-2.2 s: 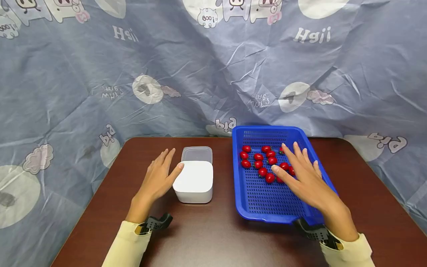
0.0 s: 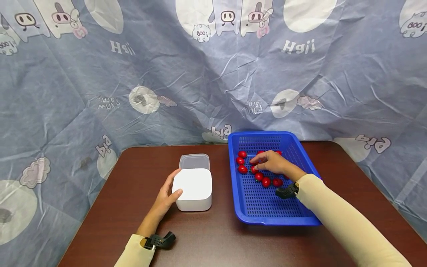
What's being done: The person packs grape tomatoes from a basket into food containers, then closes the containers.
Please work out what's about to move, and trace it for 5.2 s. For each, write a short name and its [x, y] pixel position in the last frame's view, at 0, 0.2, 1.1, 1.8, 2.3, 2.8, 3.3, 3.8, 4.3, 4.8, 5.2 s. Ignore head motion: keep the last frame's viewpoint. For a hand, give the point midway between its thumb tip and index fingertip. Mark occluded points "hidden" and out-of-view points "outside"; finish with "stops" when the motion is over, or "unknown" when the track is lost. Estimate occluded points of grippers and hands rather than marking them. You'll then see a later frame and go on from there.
red grape tomato: [254, 170] [254, 170] [253, 168] [252, 168] [253, 165] [253, 155] [251, 150] [242, 149] [229, 152] [218, 160] [213, 167]
right hand: [258, 166] [258, 167] [256, 169] [255, 169] [256, 165] [256, 155] [253, 150] [244, 148] [231, 152] [221, 160] [216, 168]

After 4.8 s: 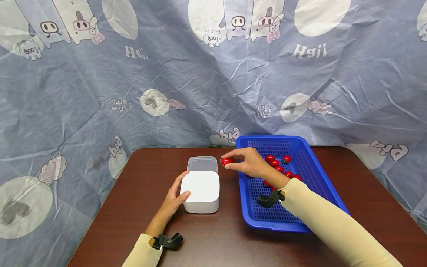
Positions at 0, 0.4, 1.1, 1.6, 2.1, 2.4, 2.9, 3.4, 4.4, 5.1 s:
red grape tomato: [227, 162] [222, 168] [216, 178] [214, 180] [196, 200] stops
right hand: [229, 163] [224, 171] [219, 182] [217, 183] [218, 183] [218, 183] [219, 183] [218, 176] [256, 149] [265, 155]

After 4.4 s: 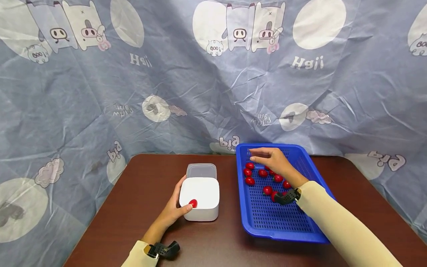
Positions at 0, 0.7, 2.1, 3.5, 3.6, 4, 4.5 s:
red grape tomato with green stem: [263, 174] [263, 174] [262, 173] [262, 172] [262, 172] [263, 164] [261, 158]
right hand: [256, 155] [264, 162] [264, 174] [265, 173] [265, 172] [265, 165] [264, 159]

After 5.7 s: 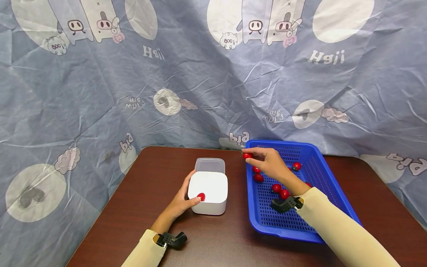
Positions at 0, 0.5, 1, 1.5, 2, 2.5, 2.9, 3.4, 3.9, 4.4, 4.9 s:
red grape tomato with green stem: [248, 156] [235, 164] [225, 172] [224, 176] [222, 179] [212, 201] [212, 201] [212, 201] hidden hidden hidden
right hand: [249, 156] [236, 164] [227, 173] [226, 177] [225, 180] [226, 181] [226, 181] [226, 178] [238, 167] [252, 161] [263, 161]

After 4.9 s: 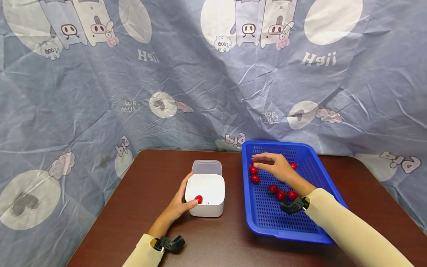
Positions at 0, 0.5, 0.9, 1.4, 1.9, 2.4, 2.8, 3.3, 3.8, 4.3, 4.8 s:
red grape tomato: [256, 179] [256, 179] [256, 179] [256, 179] [254, 180] [255, 182] [255, 181] [255, 181] [256, 177] [259, 169] [261, 158]
right hand: [259, 162] [259, 168] [259, 174] [259, 177] [259, 179] [259, 181] [259, 182] [259, 182] [260, 178] [262, 169] [265, 159]

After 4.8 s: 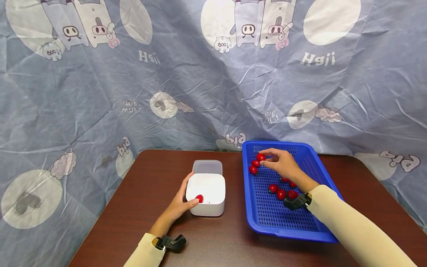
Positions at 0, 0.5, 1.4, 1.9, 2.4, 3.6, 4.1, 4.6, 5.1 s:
red grape tomato: [261, 157] [251, 157] [228, 169] [221, 174] [220, 176] [219, 182] [216, 202] stops
right hand: [265, 158] [255, 158] [232, 170] [226, 176] [224, 178] [222, 185] [222, 185] [223, 184] [227, 175]

